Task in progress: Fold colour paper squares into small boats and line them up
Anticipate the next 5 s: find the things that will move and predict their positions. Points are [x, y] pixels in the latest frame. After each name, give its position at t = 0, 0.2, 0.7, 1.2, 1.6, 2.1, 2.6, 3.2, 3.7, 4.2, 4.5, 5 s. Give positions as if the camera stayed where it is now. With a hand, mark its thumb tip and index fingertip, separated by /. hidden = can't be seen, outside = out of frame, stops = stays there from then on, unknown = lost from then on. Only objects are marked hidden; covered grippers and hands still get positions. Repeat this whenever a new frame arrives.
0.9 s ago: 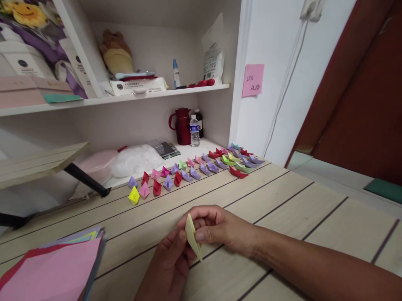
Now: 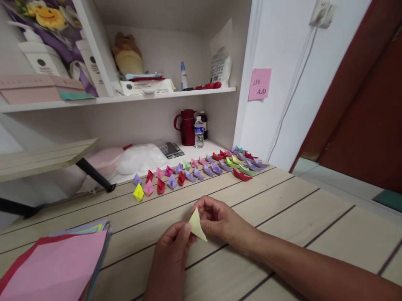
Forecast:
pale yellow folded paper: [197, 226] [196, 227] [197, 233] [197, 235] [199, 224] [195, 229] [186, 229] [183, 225] [193, 226] [188, 235] [181, 232] [187, 232]
left hand: [194, 223]/[195, 226] [189, 223]/[191, 225] [192, 228]/[193, 235] [191, 228]/[193, 227] [194, 231]/[197, 224] [195, 230]/[200, 232] [189, 227]/[193, 225] [180, 226]/[179, 226] [188, 231]/[187, 235] [186, 226]/[184, 235] [180, 225]/[179, 232] [186, 226]/[186, 232]
right hand: [194, 228]/[196, 216] [193, 231]/[198, 226] [200, 237]/[200, 225] [198, 234]/[197, 231] [203, 222]/[200, 220] [205, 224]/[198, 232] [197, 240]/[184, 235] [190, 239]/[189, 213] [185, 239]/[195, 237] [189, 235]/[195, 246] [194, 219]/[190, 241] [184, 238]/[194, 252]

